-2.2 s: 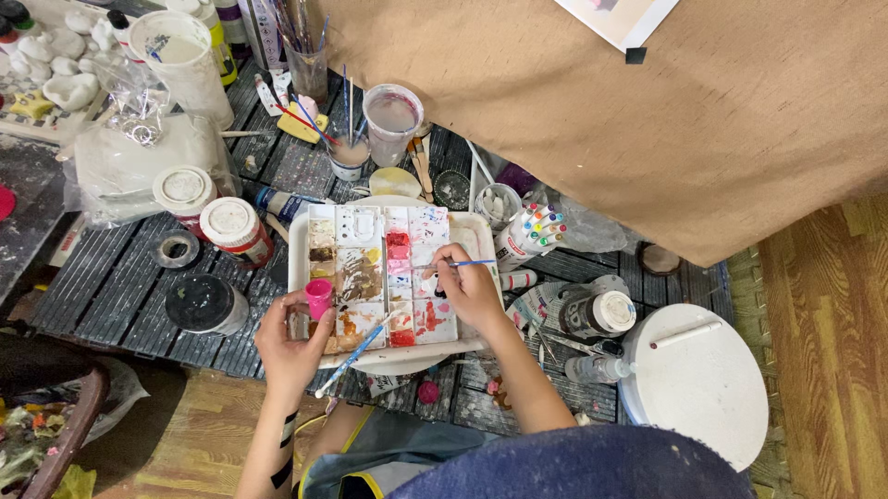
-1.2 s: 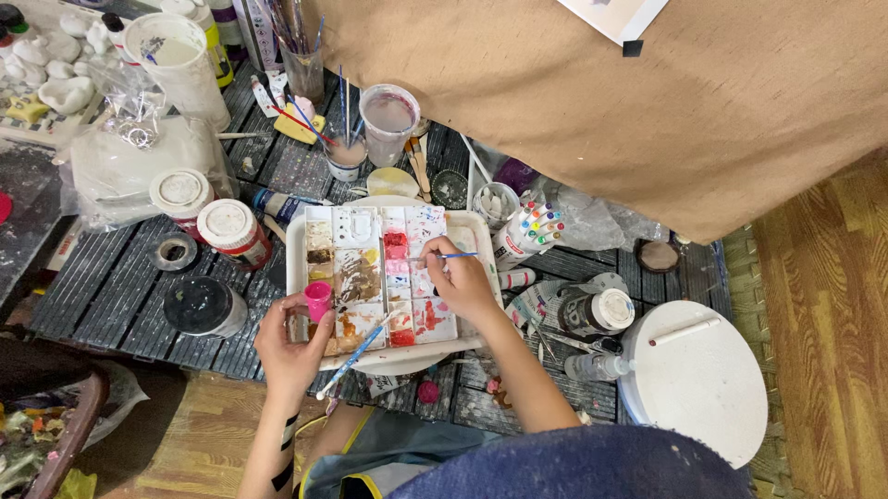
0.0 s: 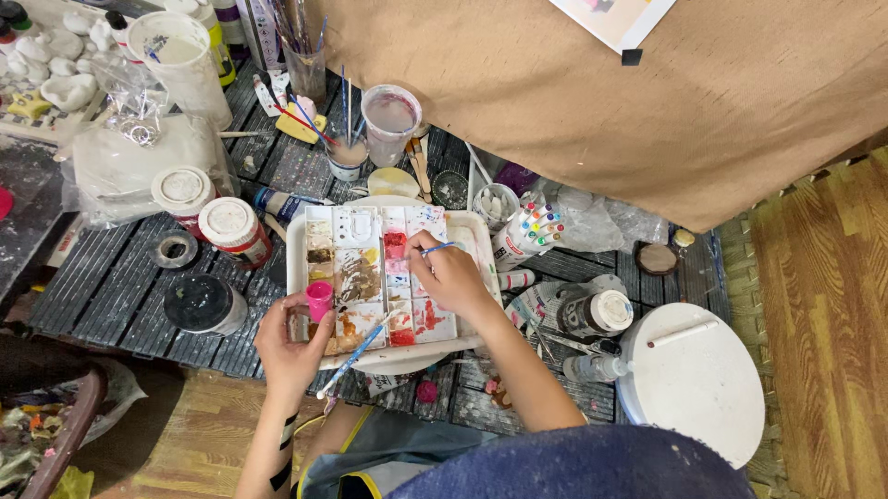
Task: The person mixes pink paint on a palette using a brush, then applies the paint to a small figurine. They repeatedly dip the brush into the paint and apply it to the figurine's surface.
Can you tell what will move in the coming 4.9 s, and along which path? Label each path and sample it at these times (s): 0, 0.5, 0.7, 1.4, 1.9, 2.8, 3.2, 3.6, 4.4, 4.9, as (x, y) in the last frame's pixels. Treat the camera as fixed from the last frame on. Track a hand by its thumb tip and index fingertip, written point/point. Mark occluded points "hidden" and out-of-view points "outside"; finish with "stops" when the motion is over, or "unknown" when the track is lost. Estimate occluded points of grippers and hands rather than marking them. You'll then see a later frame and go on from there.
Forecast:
small pink paint pot: (320, 299) (319, 299) (320, 301) (317, 301) (317, 299) (319, 300) (318, 300) (317, 300) (333, 304) (368, 267)
thin blue paintbrush: (427, 251) (432, 256) (441, 255) (454, 269) (455, 277) (448, 275) (441, 268) (449, 269) (456, 276) (458, 286)
left hand: (330, 313)/(310, 299) (331, 311)/(309, 299) (330, 312)/(310, 300) (328, 312)/(308, 299) (327, 312)/(306, 299) (329, 313)/(311, 301) (329, 314)/(310, 302) (329, 312)/(309, 301) (340, 323)/(318, 304) (372, 291)/(359, 263)
right hand: (412, 256)/(412, 252) (417, 260)/(416, 259) (426, 256)/(424, 254) (435, 274)/(432, 267) (440, 271)/(438, 266) (435, 272)/(433, 272) (429, 264)/(427, 265) (433, 264)/(431, 268) (438, 269)/(437, 268) (437, 279)/(434, 275)

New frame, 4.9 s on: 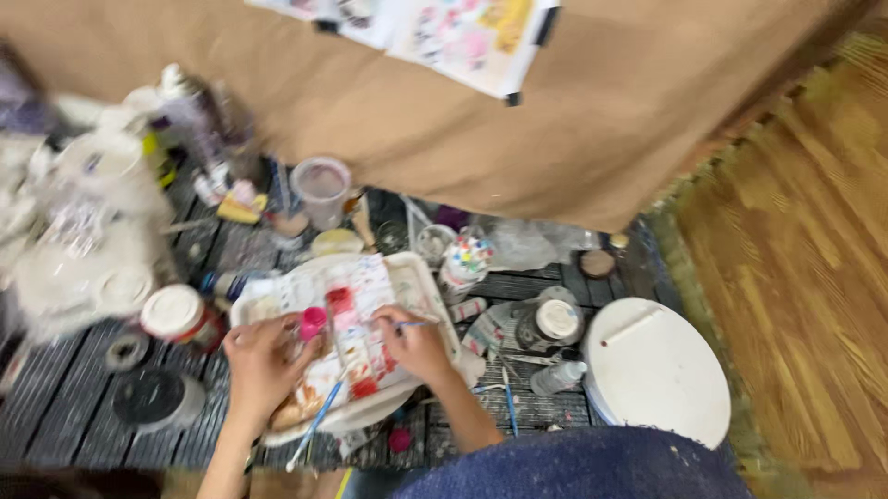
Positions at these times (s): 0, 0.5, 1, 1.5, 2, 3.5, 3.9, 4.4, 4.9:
small pink paint pot: (311, 323) (320, 302) (319, 303) (319, 302) (322, 301) (332, 308) stops
thin blue paintbrush: (404, 324) (396, 306) stops
left hand: (318, 346)/(301, 321) (323, 319)/(312, 297) (317, 320)/(306, 298) (312, 314)/(307, 295) (311, 310)/(312, 291) (319, 315)/(325, 298) stops
right hand: (382, 321)/(379, 318) (381, 309)/(379, 305) (393, 302)/(389, 301) (388, 310)/(385, 311) stops

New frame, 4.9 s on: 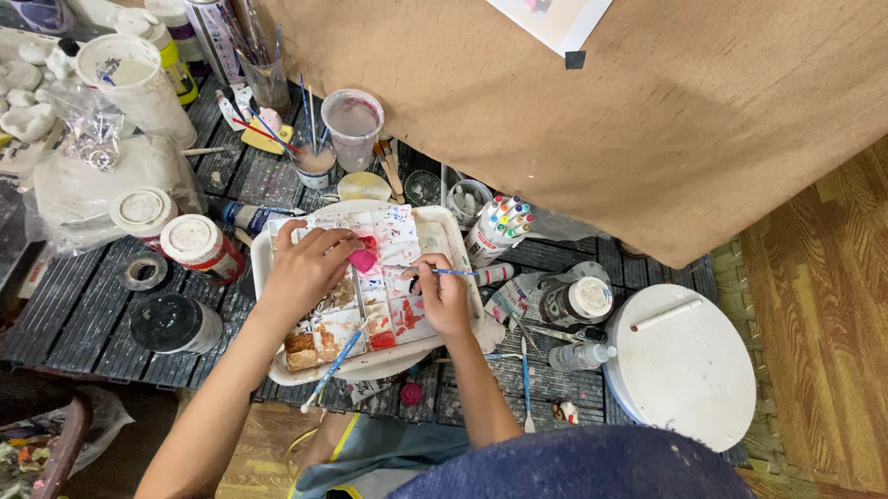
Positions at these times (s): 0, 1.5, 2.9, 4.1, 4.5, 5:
small pink paint pot: (361, 259) (354, 257) (315, 285) (353, 290) (341, 289) (337, 289)
thin blue paintbrush: (431, 270) (432, 272) (432, 261) (418, 306) (419, 305) (417, 289)
left hand: (344, 265)/(355, 245) (345, 272)/(348, 245) (322, 303)/(310, 277) (363, 306)/(337, 295) (351, 300)/(322, 296) (345, 307)/(339, 289)
right hand: (421, 265)/(416, 265) (419, 268)/(415, 270) (414, 258)/(413, 260) (414, 303)/(405, 306) (426, 300)/(408, 303) (429, 293)/(411, 296)

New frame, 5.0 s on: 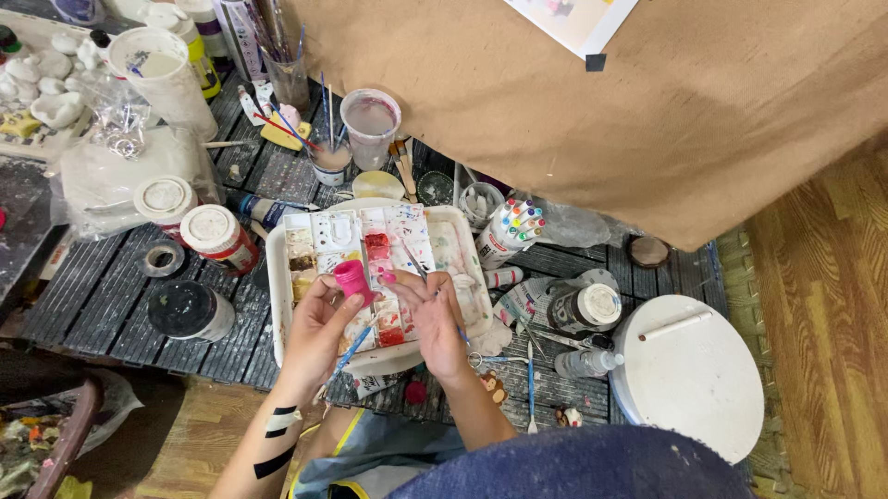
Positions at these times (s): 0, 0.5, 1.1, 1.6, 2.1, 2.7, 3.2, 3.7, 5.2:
small pink paint pot: (352, 281) (300, 309) (234, 347) (244, 346) (238, 344) (300, 319) (394, 300) (332, 307) (319, 312)
thin blue paintbrush: (431, 284) (433, 278) (419, 287) (414, 291) (414, 299) (463, 312) (469, 333) (484, 296) (411, 251)
left hand: (359, 299)/(355, 282) (313, 327)/(293, 312) (252, 347)/(228, 342) (261, 347)/(236, 341) (256, 343)/(231, 336) (310, 336)/(298, 307) (395, 320)/(395, 292) (343, 326)/(329, 300) (327, 326)/(307, 309)
right hand: (443, 289)/(425, 291) (422, 274)/(425, 282) (408, 285)/(413, 284) (406, 295)/(414, 291) (406, 298)/(398, 263) (449, 289)/(446, 298) (456, 316)/(454, 317) (471, 281)/(460, 265) (392, 250)/(387, 260)

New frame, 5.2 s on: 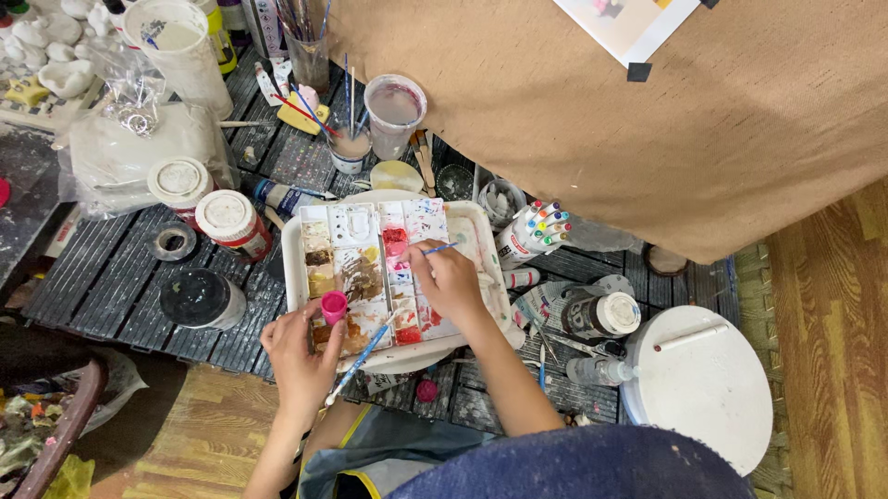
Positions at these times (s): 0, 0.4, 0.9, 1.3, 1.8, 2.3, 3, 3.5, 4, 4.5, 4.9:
thin blue paintbrush: (431, 251) (423, 252) (441, 250) (439, 246) (429, 241) (433, 245) (455, 243) (448, 235) (422, 244) (435, 239) (444, 243)
right hand: (413, 249)/(406, 258) (407, 254)/(402, 261) (427, 247)/(415, 255) (423, 245)/(414, 256) (415, 243)/(408, 248) (415, 249)/(407, 258) (436, 246)/(428, 258) (428, 242)/(418, 251) (404, 247)/(401, 250) (420, 242)/(414, 251) (429, 245)/(422, 251)

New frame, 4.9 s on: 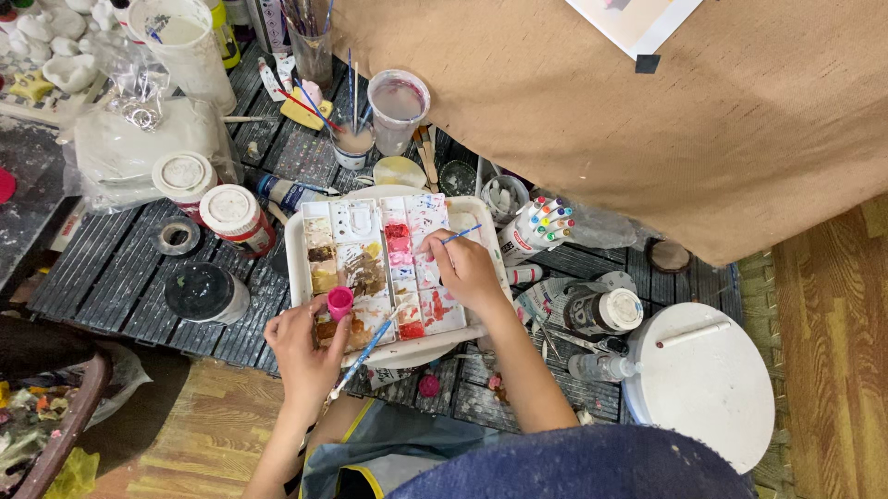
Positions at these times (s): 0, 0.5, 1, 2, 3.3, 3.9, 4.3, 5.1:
thin blue paintbrush: (448, 240) (432, 240) (447, 236) (431, 242) (459, 245) (423, 248) (472, 253) (463, 249)
right hand: (433, 241)/(426, 247) (413, 243)/(406, 249) (428, 238)/(419, 247) (414, 248)/(407, 256) (438, 248)/(433, 248) (410, 252)/(408, 248) (450, 251)/(445, 254) (443, 247)/(437, 249)

